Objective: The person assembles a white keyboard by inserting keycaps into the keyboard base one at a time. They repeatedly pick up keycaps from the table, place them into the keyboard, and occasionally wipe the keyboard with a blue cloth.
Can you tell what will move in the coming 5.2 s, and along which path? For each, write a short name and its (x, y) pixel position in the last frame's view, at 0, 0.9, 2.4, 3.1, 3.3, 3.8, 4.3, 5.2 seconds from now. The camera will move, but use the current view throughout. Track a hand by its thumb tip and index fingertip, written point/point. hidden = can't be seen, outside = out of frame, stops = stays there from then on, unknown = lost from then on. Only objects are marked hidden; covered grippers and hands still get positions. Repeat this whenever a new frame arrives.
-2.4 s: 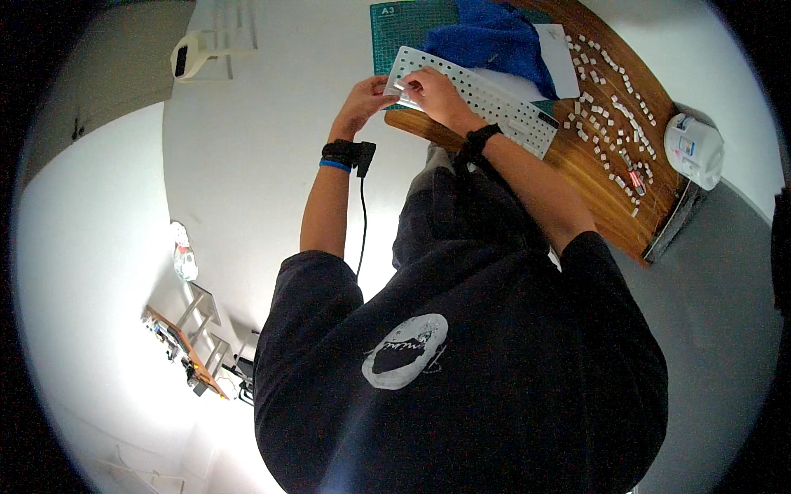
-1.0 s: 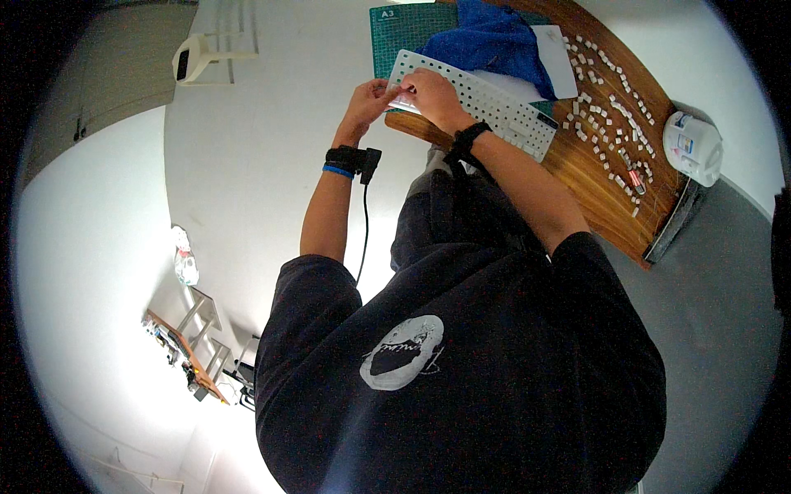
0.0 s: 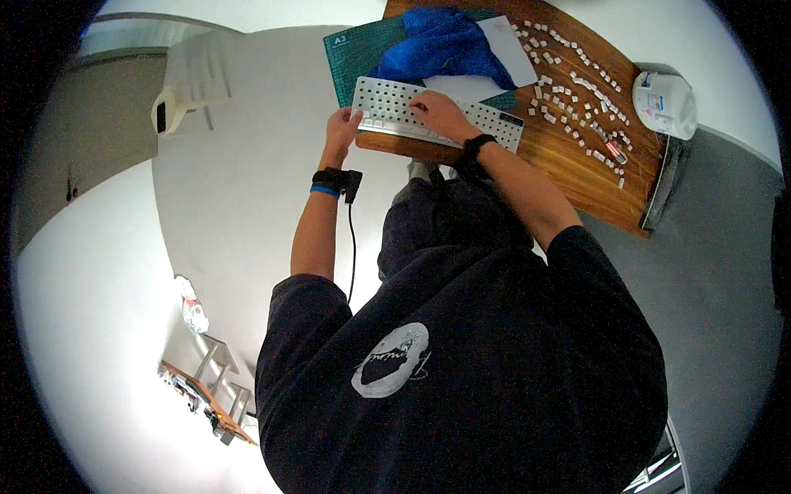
white keyboard base: (438, 117) (435, 120) (459, 117) (439, 121) stops
small white keycap: hidden (529, 104) (524, 103) (474, 90) (460, 89) (449, 80) (449, 94) (411, 69)
left hand: (361, 111)/(358, 111) (365, 109)/(354, 100) (498, 107)/(499, 93) (364, 107)/(358, 88) (359, 108)/(352, 87) (364, 109)/(360, 90) (368, 113)/(362, 91) (407, 66)/(408, 59)
right hand: (415, 109)/(415, 106) (519, 112)/(525, 107) (530, 107)/(522, 97) (470, 100)/(475, 85) (453, 95)/(463, 85) (436, 87)/(455, 79) (446, 97)/(452, 91) (408, 74)/(420, 65)

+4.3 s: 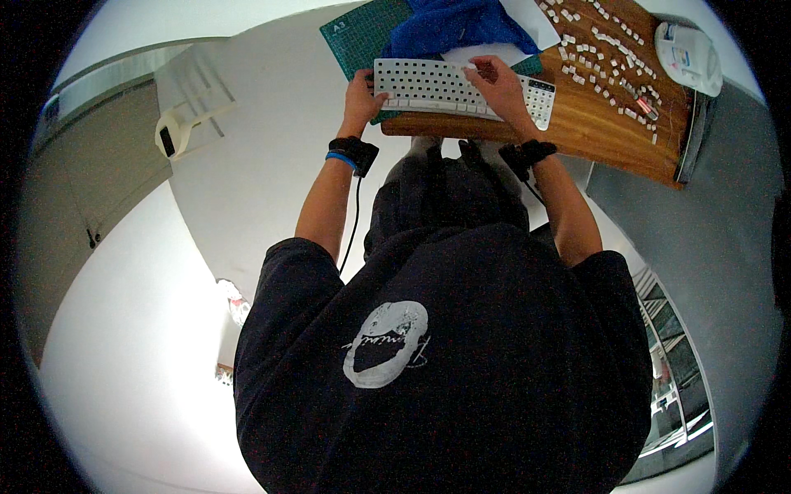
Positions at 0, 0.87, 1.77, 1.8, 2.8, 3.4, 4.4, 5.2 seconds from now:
small white keycap: (471, 67) (424, 45) (467, 45) (470, 45) (491, 63) (479, 64) (409, 86) hidden
small white keycap: hidden hidden hidden hidden (560, 67) (508, 56) (418, 87) (424, 89)
left hand: (386, 96)/(374, 74) (418, 42)/(417, 35) (463, 45)/(460, 36) (469, 46)/(466, 39) (494, 67)/(492, 60) (481, 77)/(477, 59) (416, 92)/(409, 79) (394, 97)/(372, 78)
right hand: (468, 71)/(473, 63) (422, 51)/(432, 40) (471, 50)/(474, 45) (475, 50)/(477, 45) (556, 77)/(558, 69) (513, 65)/(507, 50) (420, 94)/(413, 83) (425, 93)/(421, 83)

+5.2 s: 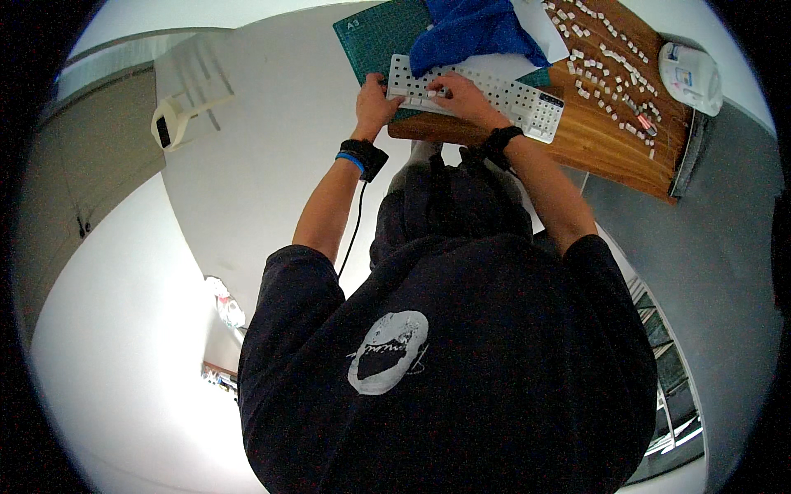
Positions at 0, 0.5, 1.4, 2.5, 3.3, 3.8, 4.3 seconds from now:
small white keycap: (434, 93) (418, 97) (413, 95) (425, 94) (418, 95) stops
left hand: (402, 99)/(381, 79) (402, 103)/(395, 94) (416, 103)/(397, 91) (411, 102)/(400, 86) stops
right hand: (434, 97)/(431, 87) (423, 103)/(423, 93) (415, 103)/(418, 94) (427, 101)/(424, 90) (419, 99)/(424, 93) stops

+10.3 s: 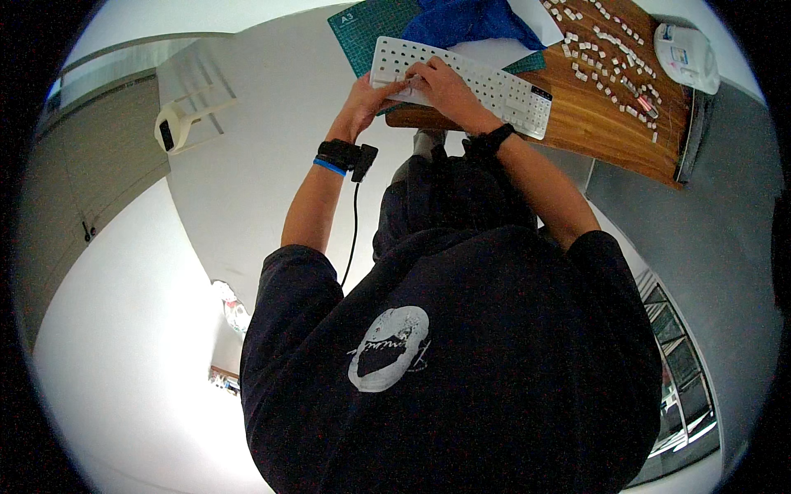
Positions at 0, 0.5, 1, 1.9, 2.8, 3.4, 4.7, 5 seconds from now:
small white keycap: (410, 79) (416, 78) (409, 77) (413, 79) (415, 79) (424, 69) stops
right hand: (416, 82)/(413, 74) (422, 82)/(420, 74) (415, 81)/(418, 77) (416, 83)/(415, 75) (419, 85)/(421, 80) (427, 75)/(428, 67) stops

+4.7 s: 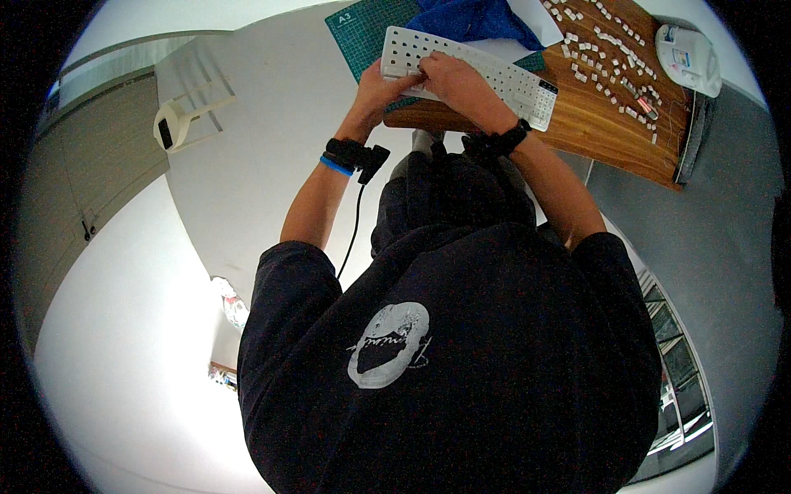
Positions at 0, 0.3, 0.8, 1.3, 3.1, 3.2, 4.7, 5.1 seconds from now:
small white keycap: (421, 72) (422, 72) (420, 73) (422, 69) (426, 65) (433, 59) (433, 68) (427, 65)
right hand: (426, 79)/(428, 71) (428, 77)/(428, 71) (425, 78)/(428, 69) (426, 75)/(429, 64) (432, 67)/(433, 60) stops

